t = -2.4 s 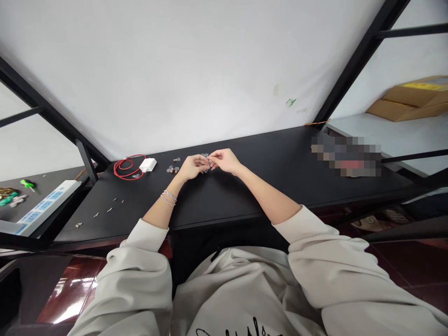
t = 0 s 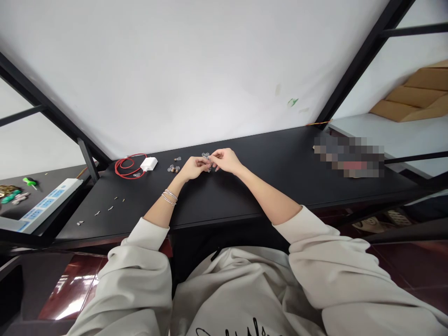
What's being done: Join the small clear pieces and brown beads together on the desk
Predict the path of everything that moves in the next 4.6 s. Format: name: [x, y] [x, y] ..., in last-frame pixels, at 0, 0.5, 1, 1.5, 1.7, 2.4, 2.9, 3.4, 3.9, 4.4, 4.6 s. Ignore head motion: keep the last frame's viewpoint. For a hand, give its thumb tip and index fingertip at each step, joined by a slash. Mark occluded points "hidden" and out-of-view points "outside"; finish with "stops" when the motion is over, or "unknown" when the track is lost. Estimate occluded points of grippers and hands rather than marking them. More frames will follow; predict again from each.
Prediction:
right hand: [207, 158]/[209, 161] [207, 159]/[210, 161] [208, 160]/[210, 162] [209, 159]/[211, 162] [208, 159]/[211, 162] [208, 159]/[209, 162] [208, 158]/[211, 163] [215, 147]/[218, 154] [217, 158]/[216, 154] [217, 164]/[215, 160] [216, 164]/[214, 160]

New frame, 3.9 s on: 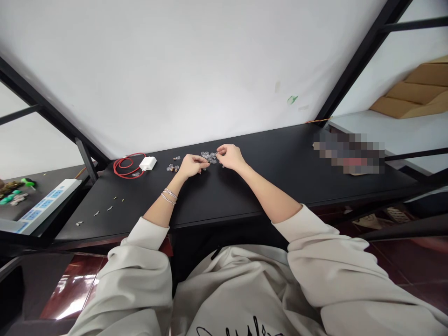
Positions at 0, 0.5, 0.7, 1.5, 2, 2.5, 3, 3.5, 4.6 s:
small clear plastic piece: [208, 164] [207, 162] [206, 160] [207, 162] [208, 162] [209, 161] [204, 156] [206, 158] [209, 158]
left hand: [210, 165]/[207, 165] [209, 162]/[206, 162] [210, 160]/[205, 160] [212, 162]/[208, 161] [212, 161]/[209, 161] [212, 159]/[209, 160] [208, 154]/[203, 157] [211, 157]/[204, 157] [212, 161]/[209, 159]
right hand: [217, 157]/[215, 153] [217, 163]/[215, 159] [215, 163]/[213, 159] [206, 166]/[206, 167] [206, 164]/[208, 167] [207, 163]/[210, 166] [206, 163]/[207, 164] [208, 168]/[210, 165] [206, 158]/[209, 158]

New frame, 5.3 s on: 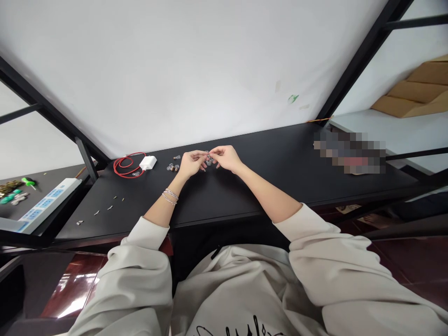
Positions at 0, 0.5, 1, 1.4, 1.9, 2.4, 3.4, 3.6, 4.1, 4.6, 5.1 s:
small clear plastic piece: [209, 154] [212, 165] [213, 167] [212, 164] [210, 161] stops
small brown bead: hidden [216, 168] [215, 168] [214, 164] [211, 161] [210, 159] [238, 152] [237, 152] [234, 153] [234, 152] hidden
left hand: [211, 156]/[208, 155] [211, 167]/[213, 164] [213, 168]/[214, 168] [210, 166]/[212, 166] [214, 162]/[211, 162] [214, 159]/[209, 159] [214, 162]/[210, 160] stops
right hand: [207, 155]/[207, 155] [219, 163]/[218, 163] [216, 164]/[217, 163] [212, 169]/[213, 163] [213, 166]/[210, 161] [211, 163]/[209, 160] [238, 153]/[239, 151] [237, 154]/[237, 152] stops

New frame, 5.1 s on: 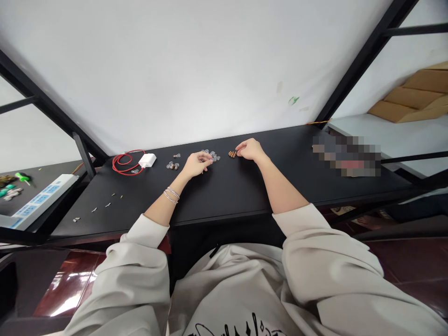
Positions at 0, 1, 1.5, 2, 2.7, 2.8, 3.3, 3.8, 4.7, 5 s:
small clear plastic piece: [211, 161] [179, 159] [177, 157] stops
small clear plastic piece: hidden hidden [190, 164] [200, 162] [209, 157] [209, 157] [207, 159] [204, 165] [195, 162] [199, 165]
left hand: [215, 162]/[211, 160] [175, 166]/[180, 161] [184, 169]/[191, 166] [200, 167]/[201, 164] [213, 159]/[208, 157] [213, 158]/[208, 158] [211, 162]/[205, 159] [204, 165]/[202, 165] [194, 165]/[196, 161] [197, 166]/[199, 164]
right hand: [238, 155]/[235, 151] [237, 145]/[231, 142] [234, 145]/[228, 143] [228, 149]/[223, 147] [207, 159]/[210, 158] [207, 159]/[211, 158] [214, 148]/[218, 156] [239, 147]/[237, 144] [227, 147]/[229, 149] [232, 145]/[232, 147]

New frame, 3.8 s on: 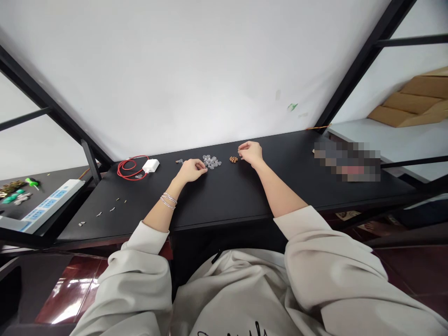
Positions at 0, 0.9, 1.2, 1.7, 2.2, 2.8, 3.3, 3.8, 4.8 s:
small clear plastic piece: [206, 170] [197, 167] [201, 170] [201, 169] [201, 168] [202, 168] [196, 171] [196, 171] hidden
small clear plastic piece: hidden hidden hidden hidden hidden hidden hidden [188, 166] [201, 164]
left hand: [206, 170]/[204, 170] [196, 170]/[198, 166] [199, 171]/[201, 169] [201, 170]/[202, 170] [200, 169]/[202, 168] [201, 170]/[203, 168] [192, 164]/[192, 162] [186, 169]/[187, 166] [200, 166]/[202, 164]
right hand: [240, 152]/[238, 149] [228, 152]/[231, 154] [233, 151]/[234, 153] [237, 152]/[235, 152] [238, 155]/[232, 154] [238, 155]/[233, 153] [239, 154]/[233, 151] [238, 150]/[232, 147] [226, 152]/[220, 149]

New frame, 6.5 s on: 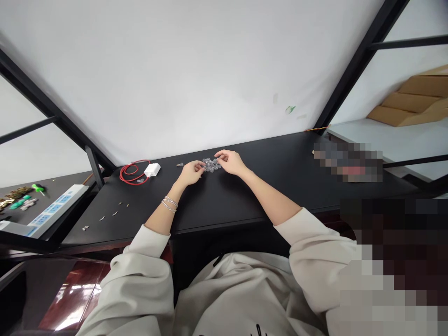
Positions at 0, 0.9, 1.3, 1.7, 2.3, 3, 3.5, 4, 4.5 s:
left hand: [203, 169]/[205, 167] [204, 170]/[204, 167] [204, 172]/[202, 168] [206, 171]/[202, 168] [207, 170]/[203, 169] [210, 171]/[203, 171] [205, 171]/[204, 170] [211, 169]/[206, 171] [213, 172]/[211, 170]
right hand: [219, 161]/[214, 158] [219, 161]/[214, 159] [218, 161]/[214, 159] [218, 162]/[214, 159] [218, 162]/[214, 159] [217, 164]/[213, 163] [216, 167]/[213, 167] [208, 172]/[210, 173] [209, 170]/[214, 172]

